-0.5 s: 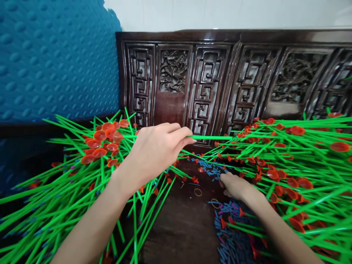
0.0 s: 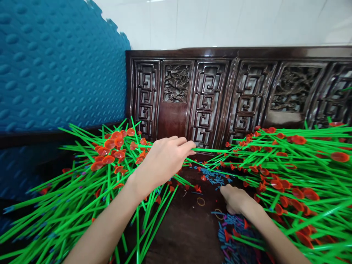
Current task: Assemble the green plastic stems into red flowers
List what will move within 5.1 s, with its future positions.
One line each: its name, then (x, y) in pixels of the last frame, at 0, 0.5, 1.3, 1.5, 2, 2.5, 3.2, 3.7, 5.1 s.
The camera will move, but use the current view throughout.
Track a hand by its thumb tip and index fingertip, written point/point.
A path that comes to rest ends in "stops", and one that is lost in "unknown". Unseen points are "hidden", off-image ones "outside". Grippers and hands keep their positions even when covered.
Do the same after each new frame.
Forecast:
green stem with red cup: (188, 149) (189, 149) (195, 149) (195, 149) (194, 150) (190, 150) (194, 174) (196, 184) (146, 129)
small blue plastic plug: hidden (224, 164) (235, 152) (236, 152) (234, 151) (229, 159) hidden hidden hidden
left hand: (193, 151)/(192, 149) (193, 151)/(192, 150) (194, 152)/(195, 150) (192, 151)/(196, 150) (192, 151)/(195, 150) (189, 152)/(193, 151) (194, 151)/(198, 135) (201, 165)/(217, 162) (159, 119)/(157, 106)
right hand: (229, 207)/(224, 201) (223, 168)/(220, 165) (242, 153)/(253, 154) (243, 152)/(253, 155) (240, 154)/(251, 159) (232, 164)/(242, 167) (193, 220)/(194, 219) (184, 215)/(188, 215) (238, 232)/(225, 229)

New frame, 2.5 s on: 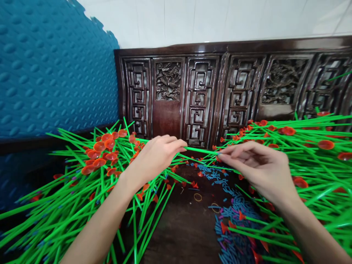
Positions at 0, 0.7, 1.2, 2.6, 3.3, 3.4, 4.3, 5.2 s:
green stem with red cup: (181, 147) (186, 171) (190, 181) (135, 129) hidden hidden hidden hidden
green stem with red cup: hidden hidden hidden (243, 227) (236, 157) (207, 149) (181, 120) (179, 148)
left hand: (181, 149)/(185, 148) (183, 149)/(185, 132) (192, 162)/(207, 158) (147, 118)/(145, 105) (187, 142)/(185, 130) (193, 146)/(191, 134) (183, 139)/(186, 141) (180, 150)/(184, 150)
right hand: (221, 159)/(232, 161) (189, 216)/(190, 214) (180, 212)/(184, 211) (233, 224)/(220, 222) (225, 163)/(223, 166) (215, 174)/(211, 183) (229, 197)/(220, 200) (224, 155)/(226, 153)

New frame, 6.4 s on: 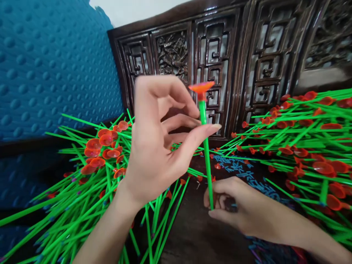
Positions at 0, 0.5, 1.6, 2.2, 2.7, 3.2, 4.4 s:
green stem with red cup: (207, 150) (209, 179) (140, 111) hidden hidden hidden hidden
green stem with red cup: hidden hidden hidden (264, 195) (224, 165) (179, 113) (204, 153)
left hand: (215, 127)/(209, 96) (224, 166)/(233, 155) (162, 112)/(162, 98) (156, 120)/(159, 116) (233, 153)/(212, 144) (199, 128)/(189, 104) (207, 156)/(211, 154)
right hand: (214, 210)/(212, 209) (200, 220)/(202, 215) (290, 235)/(269, 221) (254, 192)/(246, 189) (235, 253)/(220, 259) (257, 217)/(240, 219) (255, 231)/(248, 224)

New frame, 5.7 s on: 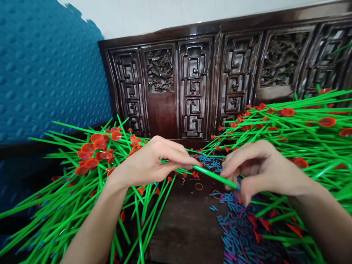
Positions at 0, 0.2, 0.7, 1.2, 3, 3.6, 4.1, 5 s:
green stem with red cup: (195, 167) (170, 142) (189, 165) (190, 178) hidden hidden hidden hidden
green stem with red cup: hidden hidden hidden hidden hidden (238, 177) (210, 162) (148, 147)
small blue plastic plug: (239, 188) (207, 191) hidden hidden hidden hidden hidden hidden
left hand: (189, 165)/(204, 171) (184, 158)/(194, 165) (186, 137)/(181, 112) (199, 155)/(197, 143) unknown
right hand: (232, 202)/(220, 183) (208, 209)/(201, 183) (189, 219)/(189, 207) (192, 224)/(190, 214) (233, 190)/(233, 184) (230, 179)/(224, 179) (196, 194)/(194, 197) (198, 194)/(200, 193)

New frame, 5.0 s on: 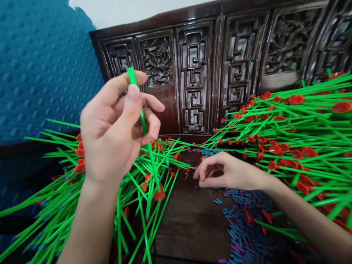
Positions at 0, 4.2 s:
left hand: (149, 90)/(150, 83) (192, 163)/(204, 145)
right hand: (203, 188)/(204, 187) (248, 160)/(234, 168)

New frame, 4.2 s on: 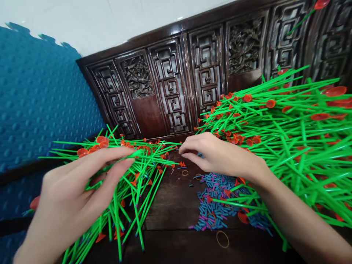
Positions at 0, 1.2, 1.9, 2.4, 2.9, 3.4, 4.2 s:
green stem with red cup: (96, 173) (140, 144) (128, 125) (137, 139) (167, 157) (168, 159) (80, 144)
small blue plastic plug: hidden (170, 140) (135, 165) (138, 179) hidden hidden hidden
left hand: (132, 161)/(136, 151) (163, 141)/(169, 141) (135, 124)/(113, 114) (142, 135)/(109, 100) (166, 142)/(167, 138) (166, 145)/(165, 142) (89, 129)/(85, 133)
right hand: (186, 154)/(181, 160) (173, 141)/(170, 142) (171, 165)/(168, 146) (173, 167)/(176, 158) (169, 179)/(171, 178) (171, 181)/(172, 181) (194, 220)/(196, 209)

